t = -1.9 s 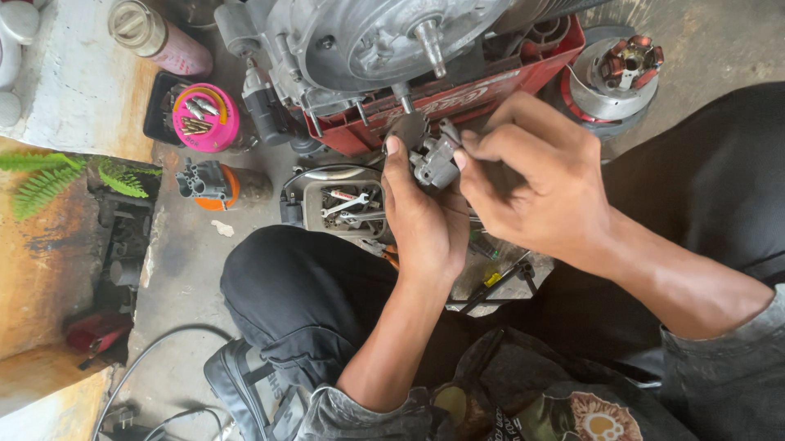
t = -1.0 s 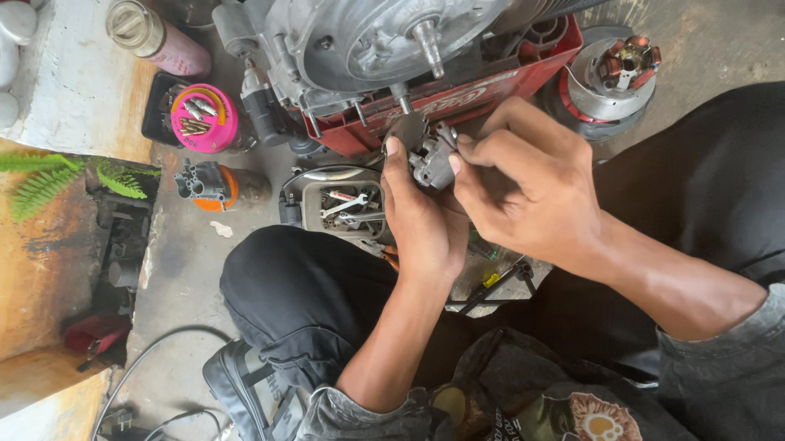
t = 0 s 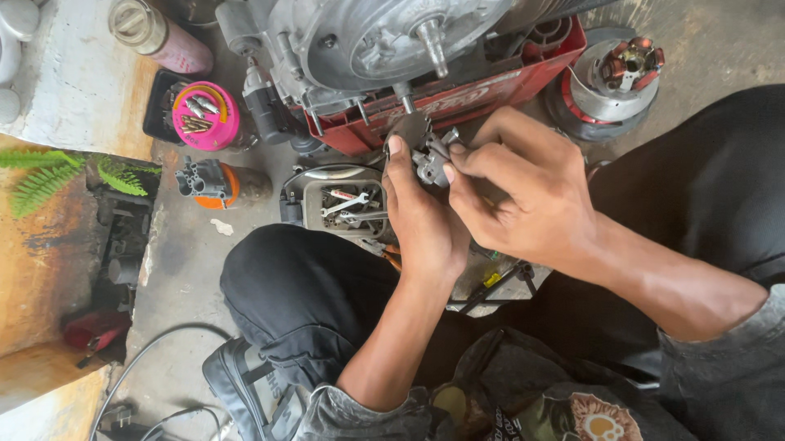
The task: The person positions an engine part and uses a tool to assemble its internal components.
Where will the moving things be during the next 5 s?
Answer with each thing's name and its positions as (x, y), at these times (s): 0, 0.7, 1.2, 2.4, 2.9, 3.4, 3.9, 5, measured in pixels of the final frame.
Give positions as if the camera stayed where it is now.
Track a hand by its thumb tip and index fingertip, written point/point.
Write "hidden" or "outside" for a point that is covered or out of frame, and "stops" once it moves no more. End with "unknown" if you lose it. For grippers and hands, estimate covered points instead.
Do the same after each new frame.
thin gray-brown hand tool: (446, 157) (437, 177) (435, 178) (437, 181) (437, 178) stops
right hand: (451, 158)/(465, 170) (444, 174)/(452, 182) (440, 177)/(452, 188) (441, 183)/(453, 190) (441, 177)/(452, 184) stops

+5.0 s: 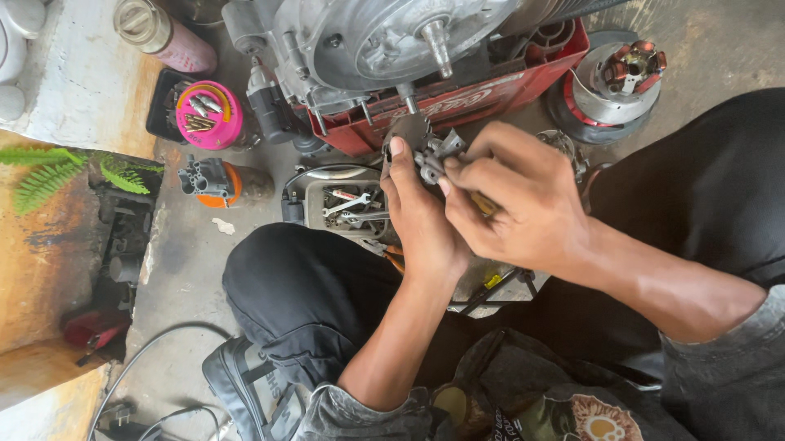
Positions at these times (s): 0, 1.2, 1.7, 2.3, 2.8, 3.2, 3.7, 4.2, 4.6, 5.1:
thin gray-brown hand tool: (442, 174) (446, 162) (446, 160) (447, 163) (446, 169) (446, 167) (451, 157) (450, 160) (449, 155) (444, 163)
right hand: (448, 171)/(462, 182) (453, 167)/(467, 177) (453, 164)/(465, 169) (455, 164)/(466, 172) (449, 171)/(466, 180) (453, 165)/(470, 176) (459, 157)/(470, 166) (457, 160)/(471, 172) (455, 155)/(469, 167) (455, 165)/(466, 173)

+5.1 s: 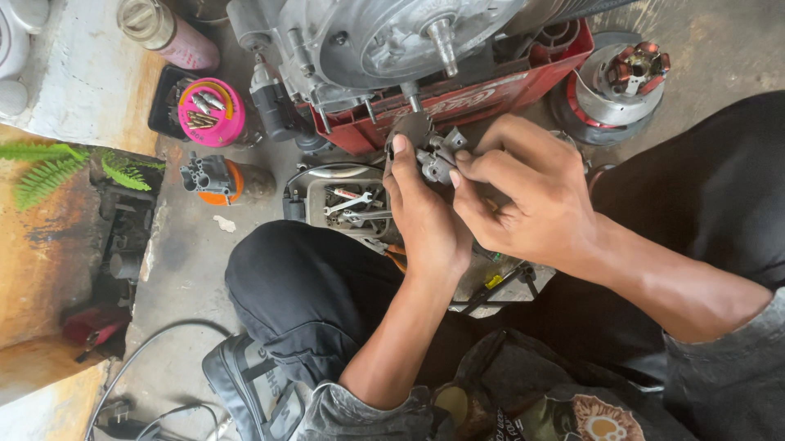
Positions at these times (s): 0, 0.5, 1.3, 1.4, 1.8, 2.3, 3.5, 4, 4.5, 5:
gray metal engine part with gear: (433, 151) (435, 151) (438, 150) (438, 151) (437, 151) (435, 153) (445, 170) (442, 168) (434, 154) (427, 150)
thin gray-brown hand tool: (450, 163) (451, 168) (449, 167) (453, 171) (455, 174) (450, 177) (466, 214) (469, 219) (453, 191) (442, 180)
left hand: (395, 147)/(414, 140) (396, 145)/(418, 140) (404, 144)/(421, 141) (403, 143)/(418, 141) (400, 145)/(419, 142) (403, 146)/(424, 141) (413, 160)/(449, 174) (403, 161)/(443, 153) (396, 149)/(431, 149) (394, 149)/(424, 137)
right hand: (461, 165)/(471, 174) (462, 163)/(475, 180) (457, 163)/(468, 176) (463, 167)/(476, 181) (461, 169)/(474, 182) (456, 174)/(470, 186) (473, 207)/(498, 228) (475, 207)/(505, 235) (456, 192)/(471, 200) (446, 179)/(461, 187)

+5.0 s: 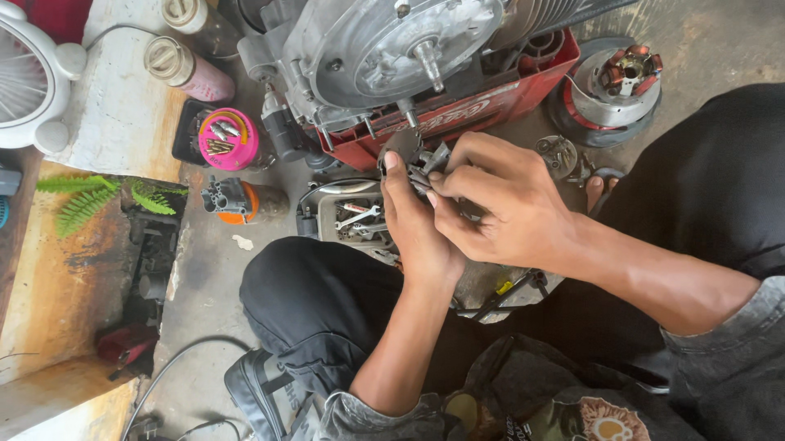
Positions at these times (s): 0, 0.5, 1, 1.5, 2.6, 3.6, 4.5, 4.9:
thin gray-brown hand tool: (429, 187) (432, 191) (435, 194) (431, 183) (448, 213) (481, 154) (444, 196) (445, 205)
left hand: (388, 162)/(417, 150) (390, 157)/(420, 163) (392, 156)/(428, 163) (391, 158)/(426, 165) (381, 151)/(424, 163) (379, 160)/(433, 125) (385, 157)/(448, 124) (389, 157)/(457, 125)
right hand: (433, 187)/(447, 193) (437, 183)/(462, 202) (439, 186)/(469, 208) (438, 179)/(454, 192) (448, 219)/(449, 205) (487, 154)/(484, 140) (445, 204)/(446, 194) (448, 212)/(452, 199)

